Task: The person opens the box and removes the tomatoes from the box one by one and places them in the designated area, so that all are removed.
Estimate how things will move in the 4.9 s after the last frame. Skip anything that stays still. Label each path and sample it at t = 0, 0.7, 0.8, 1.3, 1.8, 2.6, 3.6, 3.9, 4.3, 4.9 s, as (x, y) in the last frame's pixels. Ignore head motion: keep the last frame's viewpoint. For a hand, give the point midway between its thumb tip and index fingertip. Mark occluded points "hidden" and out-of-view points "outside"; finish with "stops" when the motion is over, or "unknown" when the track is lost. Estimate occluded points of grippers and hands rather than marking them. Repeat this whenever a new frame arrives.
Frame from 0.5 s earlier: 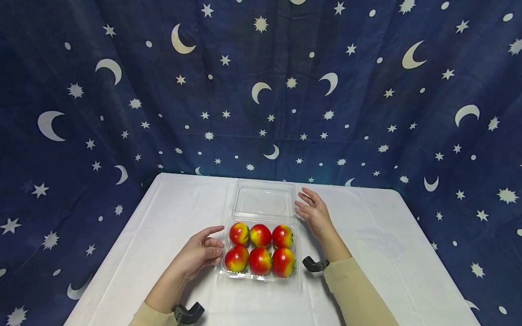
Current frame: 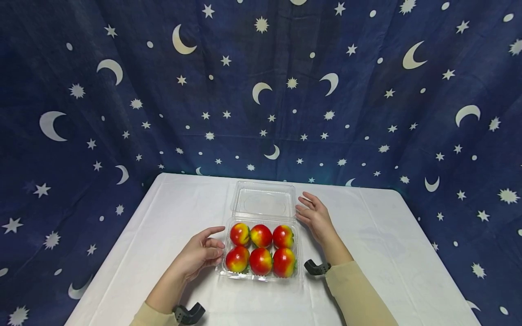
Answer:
right hand: (304, 202) (308, 204) (309, 204) (305, 208) (299, 216) (290, 225) (285, 234) (285, 233) (286, 232) (287, 229)

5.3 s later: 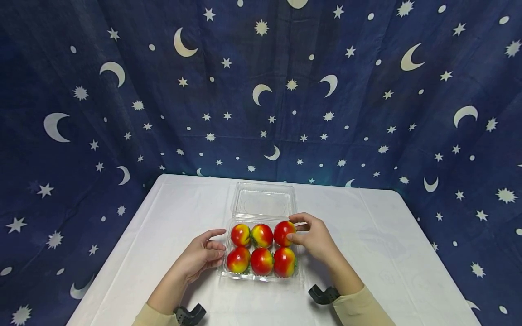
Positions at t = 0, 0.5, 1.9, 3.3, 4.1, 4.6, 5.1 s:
red and yellow tomato: (285, 233) (287, 231) (299, 218) (311, 220) (313, 221) (315, 224) (313, 220)
right hand: (290, 228) (294, 226) (307, 216) (320, 218) stops

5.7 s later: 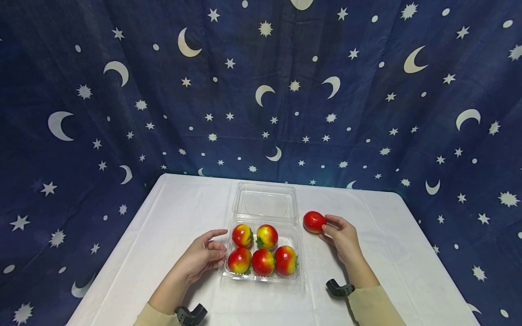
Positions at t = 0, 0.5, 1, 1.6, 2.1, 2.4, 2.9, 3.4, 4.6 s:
right hand: (326, 222) (331, 222) (334, 221) (326, 223) (313, 229) (306, 233) (296, 241) (290, 249) (281, 256)

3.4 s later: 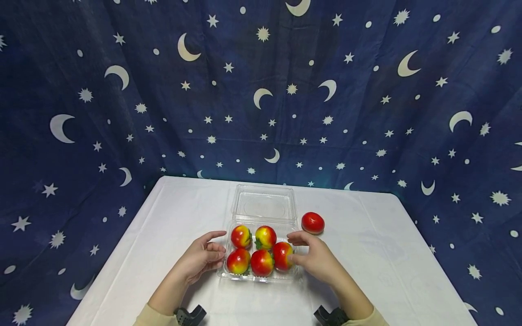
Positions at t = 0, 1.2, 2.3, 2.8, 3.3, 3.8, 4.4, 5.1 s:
red and yellow tomato: (283, 256) (282, 260) (283, 260) (282, 253) (283, 249) (285, 244) (293, 238) (305, 235)
right hand: (289, 249) (280, 256) (281, 259) (283, 252) (286, 247) (291, 241) (298, 234) (311, 231)

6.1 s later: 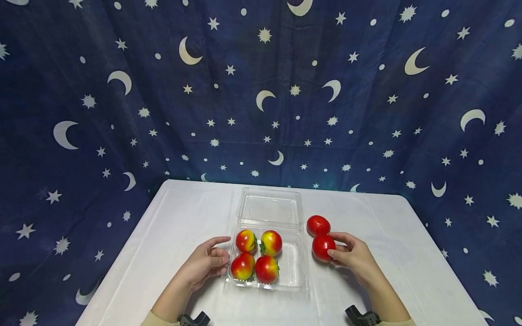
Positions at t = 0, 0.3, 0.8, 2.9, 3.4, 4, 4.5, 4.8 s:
right hand: (330, 244) (329, 246) (330, 246) (331, 246) (330, 245) (337, 243) (343, 238) (334, 239)

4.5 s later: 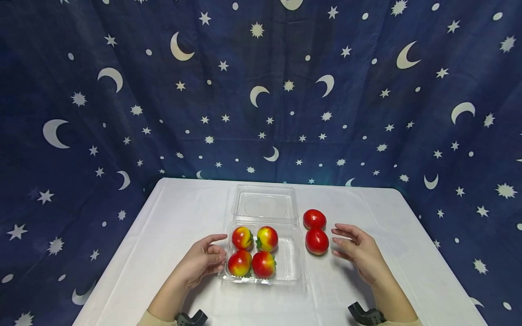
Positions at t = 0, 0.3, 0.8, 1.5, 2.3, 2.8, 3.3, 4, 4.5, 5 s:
red and yellow tomato: (263, 264) (263, 264) (263, 264) (263, 264) (263, 264) (265, 265) (264, 265) (266, 261) (274, 257) (284, 256)
right hand: (338, 232) (329, 233) (301, 243) (278, 248) (265, 259) (264, 262) (265, 262) (270, 257) (279, 254) (292, 252)

